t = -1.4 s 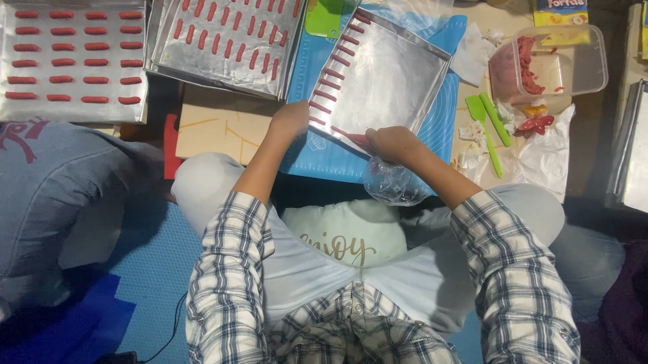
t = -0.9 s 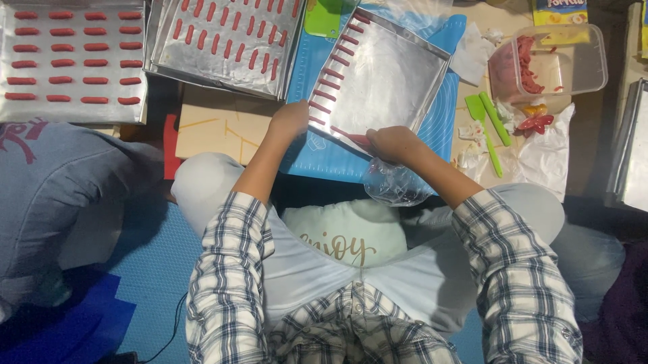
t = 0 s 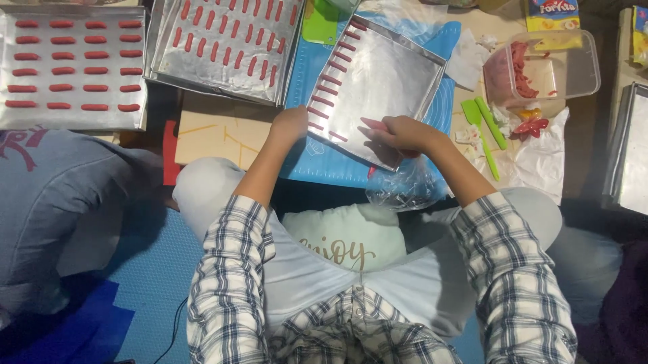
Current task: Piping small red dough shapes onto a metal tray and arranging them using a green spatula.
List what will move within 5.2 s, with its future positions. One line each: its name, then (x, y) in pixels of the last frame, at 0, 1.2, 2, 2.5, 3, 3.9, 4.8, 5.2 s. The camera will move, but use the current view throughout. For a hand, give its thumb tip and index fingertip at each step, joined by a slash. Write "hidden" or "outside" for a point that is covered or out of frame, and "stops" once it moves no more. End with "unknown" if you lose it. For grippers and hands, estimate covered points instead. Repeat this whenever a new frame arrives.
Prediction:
piping bag of red dough: (393, 139) (372, 136) (372, 136) (372, 136) (372, 137) (374, 138) stops
right hand: (370, 131)/(385, 137) (347, 131)/(366, 132) (350, 130)/(364, 130) (352, 132)/(365, 131) (356, 131)/(367, 132) (361, 131)/(369, 135) (363, 131)/(372, 137) (364, 133)/(373, 139)

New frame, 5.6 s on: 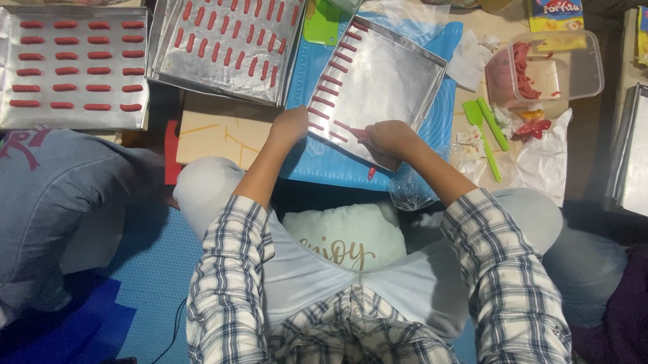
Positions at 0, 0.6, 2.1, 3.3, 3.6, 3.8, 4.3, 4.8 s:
piping bag of red dough: (380, 142) (382, 141) (372, 124) stops
right hand: (366, 136)/(376, 141) (367, 139)/(374, 142) (346, 120)/(366, 121) (351, 119)/(365, 121) (356, 118)/(366, 122) (359, 119)/(367, 124) (362, 120)/(368, 125) (365, 121)/(371, 127)

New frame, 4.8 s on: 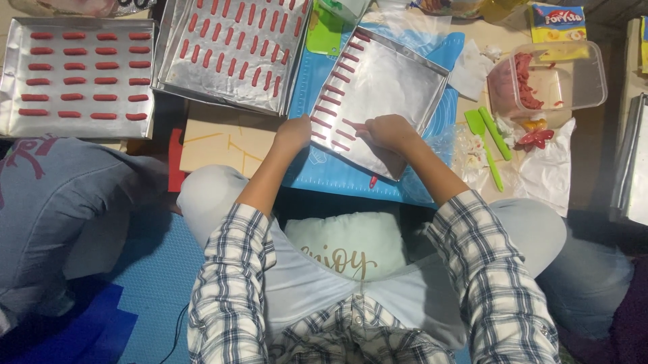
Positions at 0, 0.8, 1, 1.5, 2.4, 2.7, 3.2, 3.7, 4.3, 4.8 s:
piping bag of red dough: (379, 135) (380, 136) (382, 136) (383, 137) (391, 137) (387, 131) (374, 126) stops
left hand: (307, 132)/(302, 126) (306, 131)/(303, 126) (306, 132)/(303, 127) (305, 131)/(303, 126) (304, 132)/(304, 126) (300, 113)/(301, 128) (299, 118)/(303, 126) stops
right hand: (368, 130)/(374, 135) (369, 131)/(376, 138) (368, 132)/(377, 138) (370, 134)/(378, 139) (370, 128)/(382, 134) (367, 123)/(378, 124) (357, 120)/(365, 122) (351, 116)/(364, 121) (353, 118)/(365, 124) (354, 119)/(367, 126)

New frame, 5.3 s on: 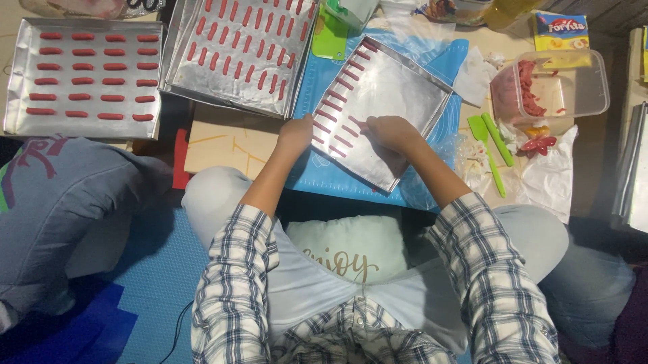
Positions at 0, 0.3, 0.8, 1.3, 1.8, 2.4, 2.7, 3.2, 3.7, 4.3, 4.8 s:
piping bag of red dough: (381, 133) (382, 135) (383, 136) (386, 137) (393, 129) (380, 124) (379, 124) (379, 124) (381, 125) (384, 128) (387, 129)
right hand: (363, 126)/(375, 132) (369, 128)/(375, 134) (373, 132)/(377, 137) (373, 133)/(379, 139) (378, 118)/(385, 123) (360, 115)/(372, 121) (359, 116)/(371, 122) (359, 117)/(371, 123) (362, 119)/(374, 126) (371, 121)/(375, 128) (373, 121)/(375, 129)

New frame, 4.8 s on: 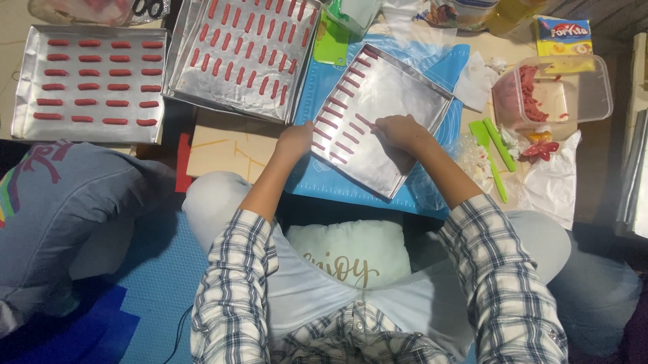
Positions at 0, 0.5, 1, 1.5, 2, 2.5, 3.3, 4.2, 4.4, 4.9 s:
metal baking tray: (381, 119) (382, 131) (388, 139) (388, 139) (388, 139) (388, 139) (388, 139) (374, 135) (372, 134) (369, 134)
piping bag of red dough: (391, 134) (423, 150) (405, 201) (406, 201) (400, 198) (403, 198) (403, 192) (397, 133) (392, 131) (386, 130)
left hand: (302, 137)/(304, 133) (322, 138)/(319, 127) (414, 224)/(406, 202) (405, 203)/(403, 217) (397, 203)/(401, 210) (405, 205)/(400, 221) (403, 201)/(404, 208) (377, 209)/(383, 205) (374, 208)/(385, 208) (368, 208)/(381, 212)
right hand: (377, 127)/(379, 134) (408, 128)/(414, 144) (443, 166)/(421, 180) (395, 193)/(396, 168) (390, 189)/(386, 170) (402, 176)/(392, 192) (415, 164)/(396, 182) (373, 129)/(391, 129) (366, 131)/(388, 128) (363, 129)/(380, 129)

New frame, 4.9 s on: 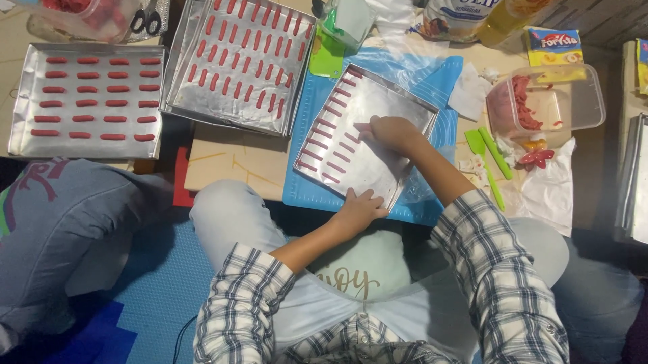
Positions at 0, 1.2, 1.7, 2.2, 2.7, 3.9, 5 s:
piping bag of red dough: (383, 134) (383, 135) (383, 135) (384, 137) (386, 138) (389, 139) (397, 144)
right hand: (361, 133)/(378, 133) (363, 133)/(377, 132) (364, 135)/(378, 134) (367, 135)/(379, 135) (372, 134)/(379, 135) (375, 136)/(380, 137) (379, 143)/(389, 144)

